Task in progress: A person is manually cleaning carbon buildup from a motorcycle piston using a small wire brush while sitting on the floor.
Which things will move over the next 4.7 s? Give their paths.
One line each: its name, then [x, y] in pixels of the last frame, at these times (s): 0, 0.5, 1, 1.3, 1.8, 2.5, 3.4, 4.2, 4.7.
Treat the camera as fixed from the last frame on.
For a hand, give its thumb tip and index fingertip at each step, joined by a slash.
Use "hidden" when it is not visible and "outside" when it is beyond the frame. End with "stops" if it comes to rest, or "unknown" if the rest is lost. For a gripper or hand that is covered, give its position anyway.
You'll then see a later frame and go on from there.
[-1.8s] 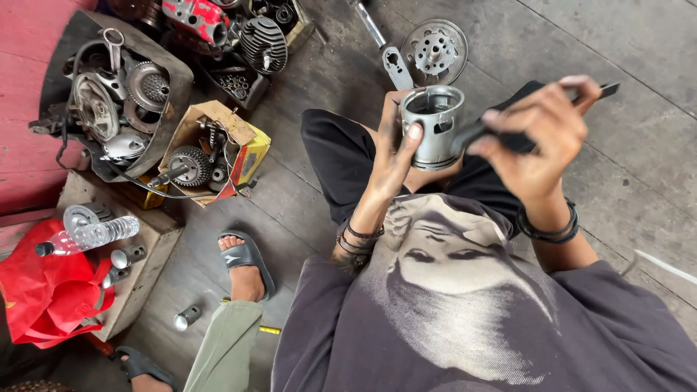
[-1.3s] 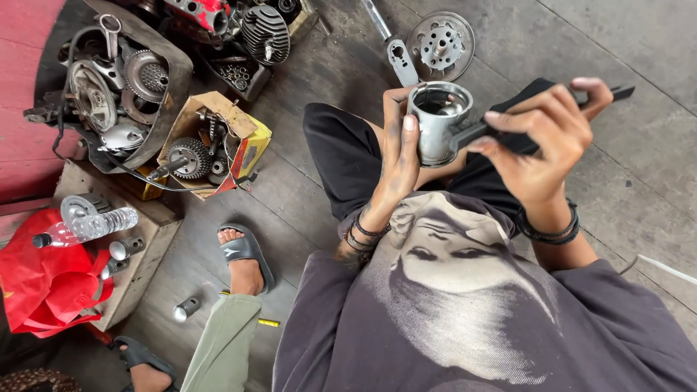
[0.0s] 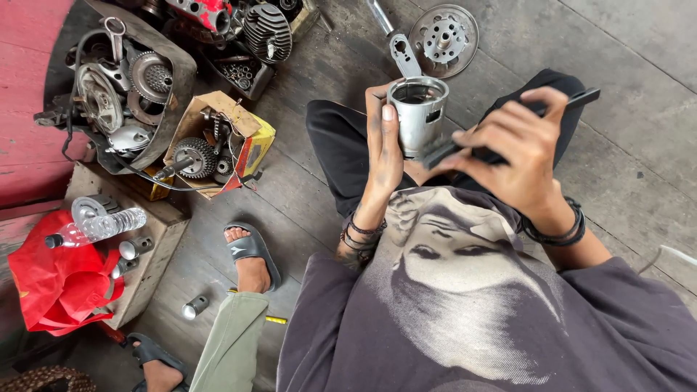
large silver piston: [418, 117] [415, 112] [419, 110] [417, 107] [412, 109] [417, 120] [409, 123] [401, 126] [402, 130]
black wire brush: [505, 128] [526, 115] [503, 129] [503, 132] [491, 140] [524, 111] [516, 127] stops
left hand: [387, 108]/[404, 90] [379, 105]/[400, 82] [391, 105]/[403, 65] [396, 111]/[405, 73] [386, 111]/[401, 74] [378, 118]/[422, 77] [404, 120]/[419, 85] [375, 124]/[417, 91] [377, 132]/[419, 95]
right hand: [436, 154]/[456, 141] [457, 128]/[480, 123] [442, 155]/[460, 140] [435, 156]/[454, 143] [420, 169]/[443, 161] [513, 120]/[521, 108] [449, 154]/[471, 134] [440, 161]/[465, 143] [446, 159]/[471, 142]

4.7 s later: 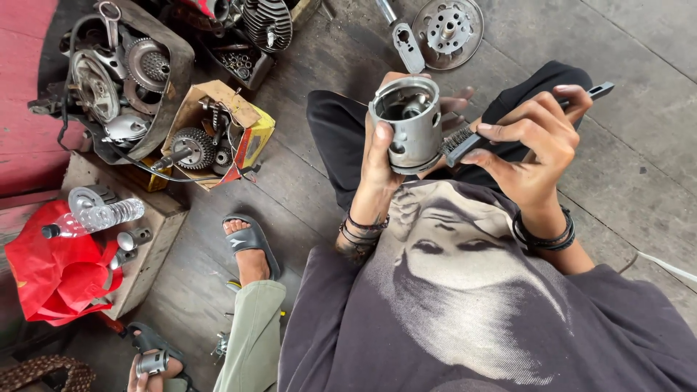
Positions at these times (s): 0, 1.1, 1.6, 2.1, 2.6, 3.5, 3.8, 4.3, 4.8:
large silver piston: [408, 124] [424, 104] [445, 103] [424, 115] stops
black wire brush: [523, 124] [535, 120] [561, 99] [538, 113] [516, 135] [527, 128] [532, 125] [538, 129] [526, 134]
left hand: [382, 126]/[426, 88] [413, 108]/[428, 67] [411, 116]/[431, 89] [430, 117]/[440, 81] [438, 122]/[434, 84] [424, 115]/[432, 75] [429, 119]/[431, 81] stops
right hand: [451, 154]/[478, 138] [457, 146]/[481, 123] [497, 124]/[521, 100] [465, 136]/[488, 116] [446, 171]/[466, 146] [459, 157]/[482, 139] [460, 152]/[484, 137] [457, 162]/[483, 135] [444, 172]/[466, 143]

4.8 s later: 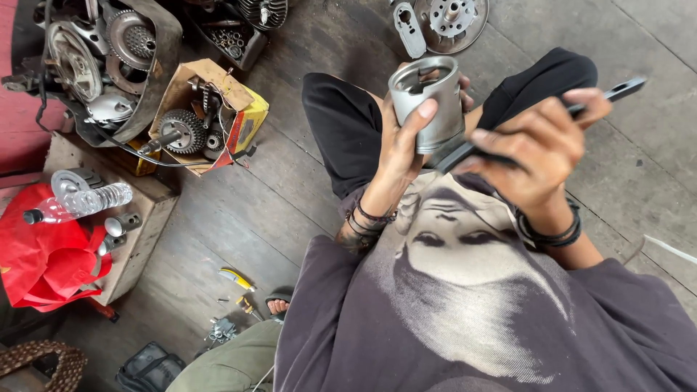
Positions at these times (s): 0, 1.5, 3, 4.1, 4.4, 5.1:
large silver piston: [428, 103] [465, 133] [446, 116] [445, 114] [440, 107] [456, 122]
black wire brush: [534, 125] [567, 112] [606, 70] [530, 126] [527, 127] [538, 119]
left hand: [434, 107]/[439, 67] [461, 148]/[479, 104] [453, 143]/[451, 77] [467, 150]/[430, 75] [461, 145]/[425, 77] [469, 154]/[458, 100]
right hand: [448, 163]/[470, 133] [489, 162]/[509, 83] [616, 72]/[599, 41] [490, 135]/[513, 124] [484, 129]/[510, 118] [502, 113]/[531, 117]

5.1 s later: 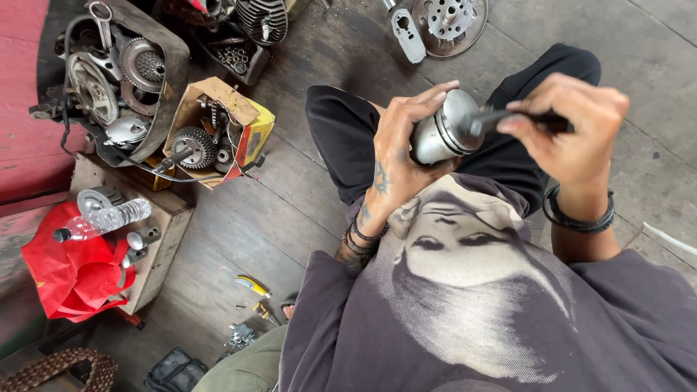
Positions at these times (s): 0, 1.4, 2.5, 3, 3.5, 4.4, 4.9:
large silver piston: [446, 127] [450, 134] [448, 138] [446, 144] [430, 127] [406, 114] [409, 120]
black wire brush: [529, 119] [542, 131] [535, 141] [541, 96] [522, 126] [494, 122] [526, 91]
left hand: [463, 157]/[445, 106] [464, 160]/[458, 109] [461, 165]/[448, 108] [465, 175]/[441, 106] [452, 161]/[421, 93] [433, 127]/[383, 83] [417, 140]/[411, 76]
right hand: [493, 116]/[522, 117] [501, 145]/[531, 138] [502, 170]/[531, 154] [500, 101]/[546, 108] [482, 132]/[517, 133] [452, 117]/[474, 121] [518, 93]/[524, 88]

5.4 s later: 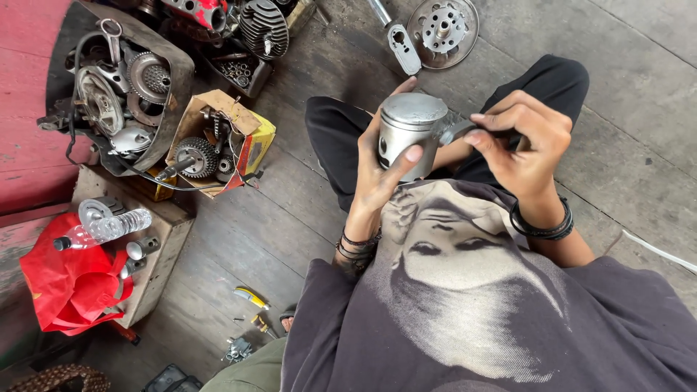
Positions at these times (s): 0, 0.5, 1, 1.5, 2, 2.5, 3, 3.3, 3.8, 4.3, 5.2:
large silver piston: [412, 135] [419, 142] [429, 134] [420, 138] [412, 128] [422, 125] [421, 128] [424, 128] stops
black wire brush: [495, 131] [511, 136] [504, 147] [504, 139] [493, 140] [492, 153] [498, 153] [496, 152] [499, 146] [499, 147] [505, 148]
left hand: [423, 151]/[411, 89] [430, 160]/[429, 104] [445, 167]/[423, 93] [447, 156]/[405, 95] [430, 145]/[398, 93] [439, 147]/[410, 91] [447, 152]/[407, 93] [442, 152]/[411, 92] [452, 149]/[411, 98] stops
right hand: [462, 130]/[485, 133] [476, 139]/[495, 135] [467, 151]/[488, 146] [474, 148]/[492, 137] [467, 142]/[489, 142] [460, 151]/[483, 149] [472, 149]/[491, 148] [469, 149]/[486, 149] [472, 142]/[491, 142] [471, 141]/[492, 142] [481, 149]/[500, 146]

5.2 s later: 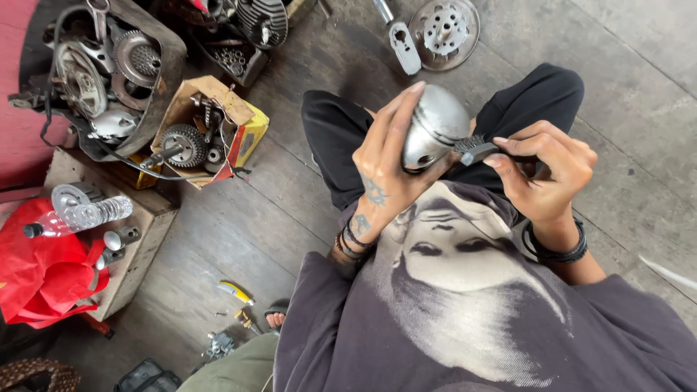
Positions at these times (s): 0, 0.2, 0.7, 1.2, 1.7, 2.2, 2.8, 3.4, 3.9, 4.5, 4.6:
large silver piston: [435, 128] [439, 131] [437, 135] [441, 129] [431, 133] [432, 141] [431, 144] stops
black wire brush: [510, 152] [510, 160] [514, 155] [510, 155] [524, 135] [526, 113] [524, 103] [537, 114] [529, 137] [523, 143] [529, 136]
left hand: [457, 149]/[420, 91] [454, 157]/[429, 92] [461, 156]/[429, 95] [457, 154]/[430, 88] [444, 164]/[436, 89] [401, 124]/[437, 86] [400, 133]/[445, 99] [400, 135]/[430, 106] [410, 144]/[436, 106] [400, 138]/[431, 105] [403, 137]/[434, 106]
right hand: [486, 152]/[504, 150] [485, 158]/[505, 158] [491, 150]/[510, 149] [484, 151]/[507, 149] [499, 130]/[521, 134] [521, 115]/[528, 107] [473, 133]/[500, 119] [469, 135]/[498, 117] [474, 167]/[497, 145] [460, 183]/[480, 154] [463, 170]/[488, 143]

